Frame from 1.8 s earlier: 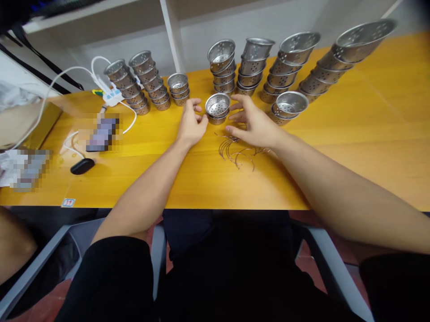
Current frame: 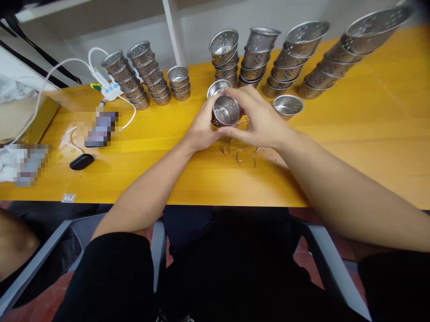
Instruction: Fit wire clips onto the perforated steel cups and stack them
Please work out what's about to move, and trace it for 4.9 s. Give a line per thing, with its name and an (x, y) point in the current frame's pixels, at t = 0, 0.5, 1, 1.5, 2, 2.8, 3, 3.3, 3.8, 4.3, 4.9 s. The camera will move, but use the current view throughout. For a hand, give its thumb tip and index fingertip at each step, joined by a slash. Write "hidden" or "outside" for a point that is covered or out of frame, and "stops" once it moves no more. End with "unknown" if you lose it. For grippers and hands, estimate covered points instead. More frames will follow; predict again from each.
perforated steel cup: (226, 111) (213, 110) (211, 109) (211, 108) (207, 109) (209, 106) (210, 109) (212, 113) (221, 122) (221, 123) (217, 115)
curved wire clip: hidden hidden hidden hidden (229, 132) (244, 117) (244, 107) (239, 103) (245, 98) (235, 107) (233, 101)
left hand: (234, 126)/(225, 95) (223, 120)/(213, 99) (221, 122)/(209, 98) (220, 120)/(206, 97) (222, 124)/(207, 99) (219, 120)/(206, 92) (223, 126)/(210, 96) (225, 131)/(214, 98) (232, 144)/(227, 114) (232, 142)/(226, 111) (231, 133)/(218, 102)
right hand: (217, 126)/(218, 89) (237, 136)/(230, 135) (236, 132)/(238, 137) (227, 139)/(226, 134) (236, 133)/(226, 134) (242, 118)/(240, 117) (240, 100)/(247, 102) (244, 85)/(256, 90) (242, 84)/(242, 85) (233, 110)/(231, 113) (232, 105)/(236, 106)

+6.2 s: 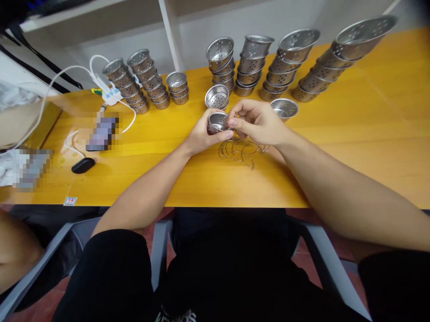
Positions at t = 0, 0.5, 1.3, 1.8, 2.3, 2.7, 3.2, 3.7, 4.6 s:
short stack of perforated steel cups: (217, 98) (217, 98) (217, 98) (217, 98) (217, 98) (217, 98) (217, 98) (217, 98) (217, 111)
perforated steel cup: (218, 123) (221, 122) (217, 118) (216, 118) (221, 113) (240, 89) (226, 97) (220, 103) (217, 96)
left hand: (231, 138)/(224, 117) (231, 137)/(227, 113) (228, 133)/(217, 109) (229, 132)/(219, 107) (223, 129)/(216, 103) (217, 123)/(201, 93) (219, 125)/(208, 93) (222, 123)/(215, 100) (208, 116)/(200, 99)
right hand: (224, 127)/(230, 124) (226, 128)/(233, 121) (222, 124)/(226, 114) (219, 138)/(214, 127) (222, 132)/(224, 121) (239, 107)/(239, 99) (226, 116)/(226, 104) (221, 118)/(219, 105) (224, 114)/(224, 85)

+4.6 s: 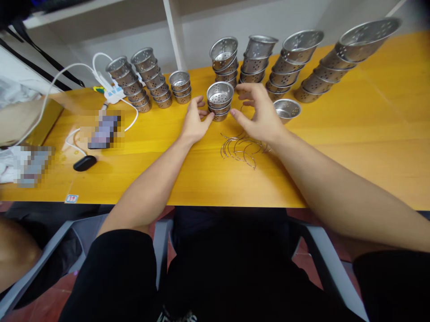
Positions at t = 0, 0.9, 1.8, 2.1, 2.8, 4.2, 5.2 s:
perforated steel cup: (287, 111) (277, 101) (218, 115) stops
curved wire clip: hidden hidden hidden (233, 140) (245, 120) (239, 113) (242, 112)
left hand: (210, 115)/(202, 98) (214, 116)/(211, 118) (224, 128)/(220, 105) (226, 130)/(221, 106) (227, 128)/(219, 106) (224, 137)/(223, 108) (221, 130)/(220, 106)
right hand: (227, 113)/(228, 84) (271, 109)/(273, 109) (233, 142)/(233, 139) (237, 140)/(237, 142) (242, 116)/(253, 115) (237, 111)/(243, 105) (234, 108)/(243, 109)

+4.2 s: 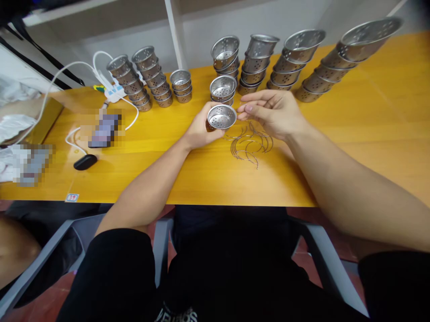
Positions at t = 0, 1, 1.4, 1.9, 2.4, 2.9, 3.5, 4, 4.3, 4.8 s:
perforated steel cup: (220, 118) (220, 116) (219, 115) (221, 116) (228, 122) (230, 124) (231, 125) (225, 122) stops
curved wire clip: (241, 112) (243, 111) (243, 109) (238, 105) (233, 112) (232, 114) (232, 118) (228, 124) stops
left hand: (225, 136)/(224, 107) (222, 128)/(221, 104) (228, 130)/(223, 103) (229, 132)/(219, 107) (235, 139)/(230, 111) (239, 142)/(232, 109) (242, 145)/(235, 115) (235, 140)/(231, 114) (235, 140)/(231, 115) (238, 137)/(231, 115)
right hand: (239, 110)/(244, 104) (236, 107)/(245, 107) (235, 109)/(244, 106) (236, 105)/(244, 107) (224, 119)/(238, 116) (224, 115)/(235, 115) (226, 120)/(231, 117) (229, 128)/(237, 121) (229, 125)/(238, 121) (226, 129)/(237, 122)

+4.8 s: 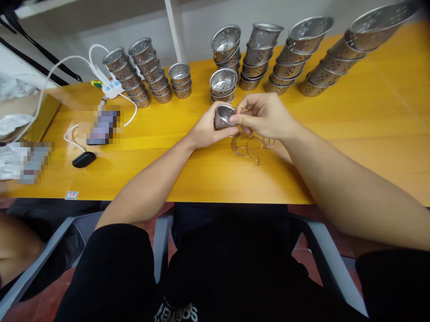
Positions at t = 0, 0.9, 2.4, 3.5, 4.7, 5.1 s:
perforated steel cup: (225, 117) (223, 111) (214, 91) (224, 76) stops
perforated steel cup: (179, 72) (179, 72) (179, 72) (179, 72) (191, 86) (207, 102)
perforated steel cup: (181, 84) (181, 84) (181, 84) (181, 84) (197, 98) (207, 116)
perforated steel cup: (183, 93) (183, 93) (183, 93) (183, 93) (198, 105) (208, 122)
left hand: (238, 133)/(231, 110) (233, 127)/(225, 98) (220, 108)/(206, 76) (229, 87)/(217, 67) (203, 78)/(184, 87) (188, 69)/(196, 95)
right hand: (225, 125)/(237, 118) (228, 115)/(234, 110) (242, 103)/(243, 91) (235, 106)/(236, 101) (236, 111)/(237, 105) (234, 112)/(238, 106)

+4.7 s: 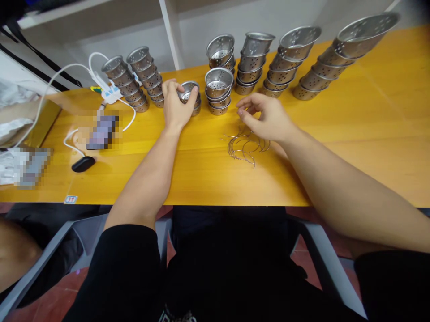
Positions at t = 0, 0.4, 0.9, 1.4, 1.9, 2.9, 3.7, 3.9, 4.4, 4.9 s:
short stack of perforated steel cups: (219, 107) (219, 107) (219, 107) (207, 103) (193, 96) (200, 92) stops
perforated steel cup: (219, 97) (219, 97) (219, 97) (210, 94) (190, 88) (197, 84) stops
perforated steel cup: (219, 83) (219, 83) (219, 83) (209, 80) (188, 76) (194, 71) stops
perforated steel cup: (188, 92) (203, 108) (221, 113) (222, 113) (222, 113) (223, 112) (225, 107) (226, 105) (236, 106) (274, 104)
perforated steel cup: (194, 104) (204, 121) (220, 127) (221, 127) (221, 127) (221, 127) (217, 117) (218, 115) (224, 110) (214, 103)
perforated steel cup: (195, 111) (205, 127) (219, 133) (221, 133) (221, 133) (221, 133) (213, 119) (214, 120) (218, 116) (211, 114)
left hand: (200, 85)/(181, 93) (184, 77)/(193, 101) (216, 110)/(201, 90) (216, 111)/(203, 89) (191, 105)/(181, 90) (197, 98)/(191, 92) (234, 124)/(225, 101) (234, 121)/(226, 94) (232, 127)/(232, 96) (225, 111)/(214, 87)
right hand: (231, 116)/(232, 110) (230, 117)/(233, 111) (228, 124)/(226, 96) (226, 129)/(218, 99) (231, 126)/(225, 101) (230, 124)/(225, 107) (234, 111)/(231, 100) (222, 124)/(223, 91) (219, 121)/(226, 92) (263, 115)/(266, 104)

